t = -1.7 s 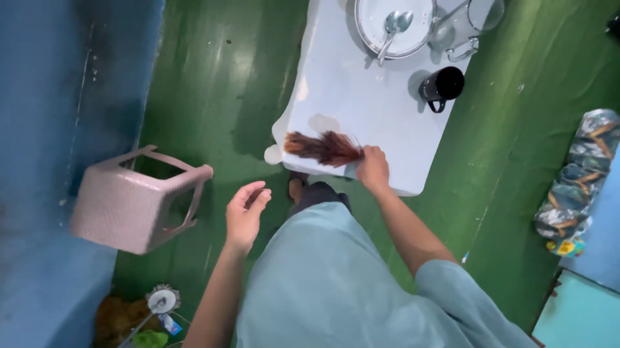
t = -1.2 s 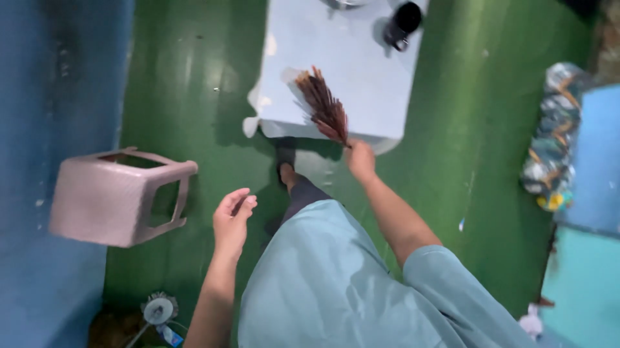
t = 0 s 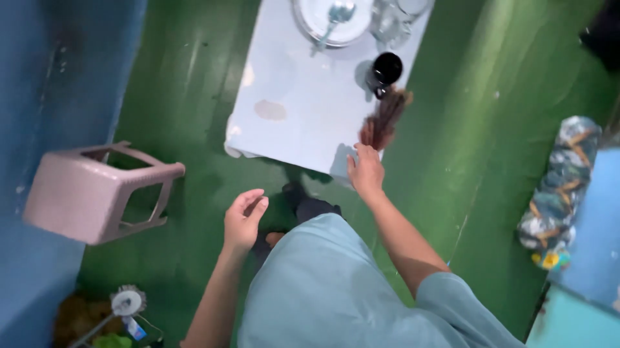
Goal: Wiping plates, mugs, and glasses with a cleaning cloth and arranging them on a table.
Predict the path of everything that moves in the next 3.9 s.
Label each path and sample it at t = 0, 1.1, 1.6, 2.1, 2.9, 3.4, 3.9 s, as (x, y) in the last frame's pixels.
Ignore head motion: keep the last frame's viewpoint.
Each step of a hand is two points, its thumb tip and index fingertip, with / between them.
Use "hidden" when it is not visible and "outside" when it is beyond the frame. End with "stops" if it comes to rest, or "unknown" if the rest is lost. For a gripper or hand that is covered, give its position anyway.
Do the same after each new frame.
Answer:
left hand: (263, 201)/(261, 192) outside unknown
right hand: (349, 157)/(355, 146) outside outside outside outside outside outside

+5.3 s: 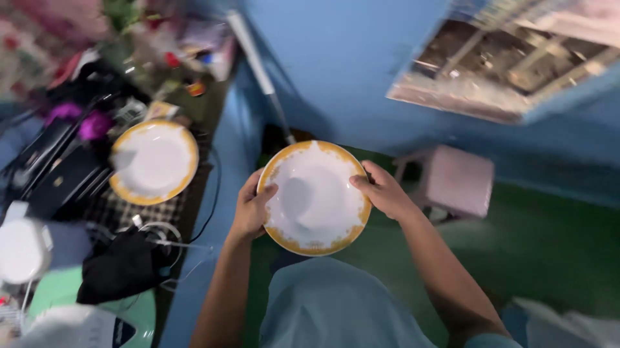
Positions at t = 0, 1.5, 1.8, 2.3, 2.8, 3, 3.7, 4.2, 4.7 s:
yellow-rimmed white plate: (314, 198) (593, 319) outside outside outside stops
left hand: (274, 185)/(274, 169) (604, 279)/(595, 284) (619, 329)/(618, 327) outside outside outside outside (593, 290)/(591, 279) (484, 268)/(480, 246)
right hand: (351, 178)/(352, 178) outside outside outside outside outside outside outside (600, 237)/outside

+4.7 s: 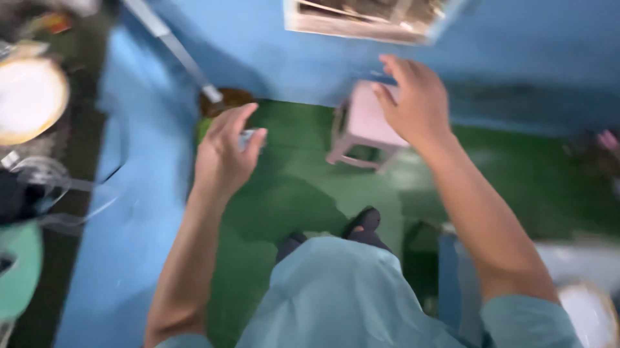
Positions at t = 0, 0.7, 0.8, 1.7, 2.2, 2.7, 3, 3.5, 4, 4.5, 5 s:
yellow-rimmed white plate: (26, 100) (26, 100) (26, 100) (26, 100) (21, 105) (128, 135) (229, 187) (323, 225) (409, 222) (437, 259) (497, 301)
left hand: (263, 129)/(253, 106) (111, 170)/(85, 161) (107, 168)/(85, 163) (48, 138)/(45, 144) (33, 138)/(30, 138) (99, 161)/(100, 153) (184, 178)/(196, 166) (290, 204)/(309, 191) (384, 191)/(392, 189) (435, 225)/(440, 226) (505, 260)/(502, 260)
right hand: (376, 89)/(385, 63) (167, 68)/(151, 44) (159, 65)/(145, 43) (70, 53)/(60, 37) (74, 74)/(70, 59) (179, 128)/(189, 122) (268, 202)/(274, 185) (348, 274)/(358, 257) (405, 262)/(417, 259) (420, 293)/(420, 289) (481, 330)/(480, 327)

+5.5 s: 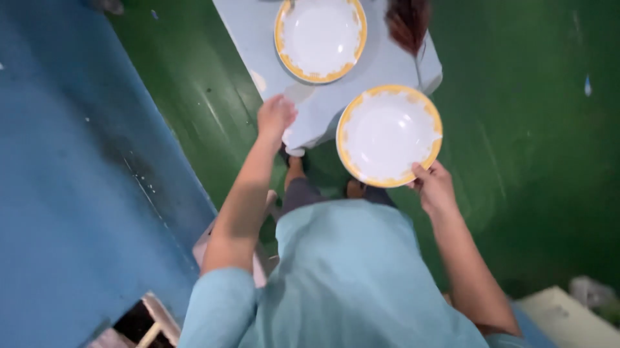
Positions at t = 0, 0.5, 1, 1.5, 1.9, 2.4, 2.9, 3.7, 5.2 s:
brown feather duster: (408, 21) (408, 21) (408, 21) (408, 21) (404, 20) (413, 21) (426, 66) (285, 161) outside
yellow-rimmed white plate: (321, 37) (321, 44) (282, 70) (270, 73) (271, 69) (267, 61) stops
yellow-rimmed white plate: (389, 135) (407, 134) (385, 95) (360, 72) (356, 65) stops
left hand: (286, 107)/(283, 99) (293, 71)/(292, 71) (252, 90)/(253, 87) (238, 95)/(238, 87) (237, 91)/(233, 83) (232, 85)/(221, 73) (290, 149)/(295, 138) (242, 208)/(242, 201) (46, 70)/(46, 80)
right hand: (414, 166)/(411, 161) (413, 173)/(413, 169) (393, 129)/(393, 126) (378, 100)/(377, 96) (404, 85)/(408, 83) (427, 74)/(431, 65) (435, 108)/(438, 109) (323, 174)/(325, 172) (198, 20)/(202, 25)

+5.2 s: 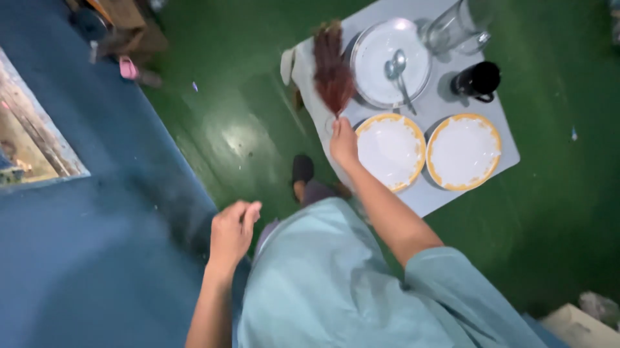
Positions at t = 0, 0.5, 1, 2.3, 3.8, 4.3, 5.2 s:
brown feather duster: (332, 72) (290, 66) (301, 70) outside outside stops
metal spoon: (398, 83) (398, 83) (398, 83) (398, 83) (398, 83) (388, 76) (345, 66)
metal spoon: (403, 76) (403, 76) (403, 76) (403, 76) (403, 76) (392, 73) (346, 80)
left hand: (257, 204)/(252, 211) (213, 137)/(216, 135) (152, 83)/(147, 81) outside (364, 11)/(377, 5) (290, 1)/(299, 3) (338, 43)/(341, 52)
right hand: (333, 122)/(333, 125) (313, 121)/(312, 120) (293, 115)/(291, 118) (332, 14)/(330, 21) (394, 82)/(410, 79) (395, 81)/(395, 81) (340, 61)/(340, 64)

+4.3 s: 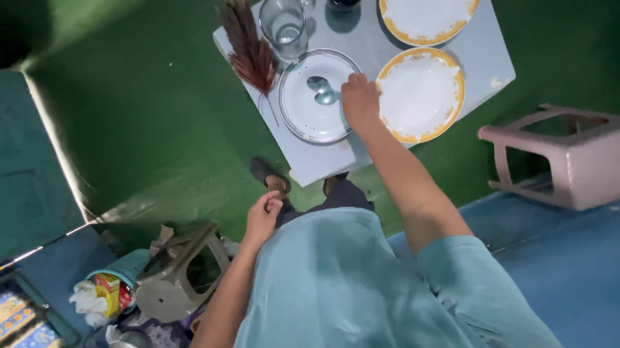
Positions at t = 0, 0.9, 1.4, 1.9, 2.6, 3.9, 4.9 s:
metal spoon: (335, 97) (332, 154) (338, 143) (381, 69) (421, 15) stops
metal spoon: (331, 90) (342, 147) (346, 141) (409, 66) (442, 17) stops
left hand: (279, 202)/(277, 192) (320, 171)/(324, 163) (338, 143)/(339, 139) (379, 70)/(380, 74) (403, 38)/(395, 24) (311, 152)/(300, 143) (482, 82)/(480, 59)
right hand: (346, 96)/(345, 95) (331, 162)/(331, 159) (344, 151)/(342, 149) (421, 78)/(416, 74) (465, 31)/(474, 26) (436, 141)/(446, 129) outside

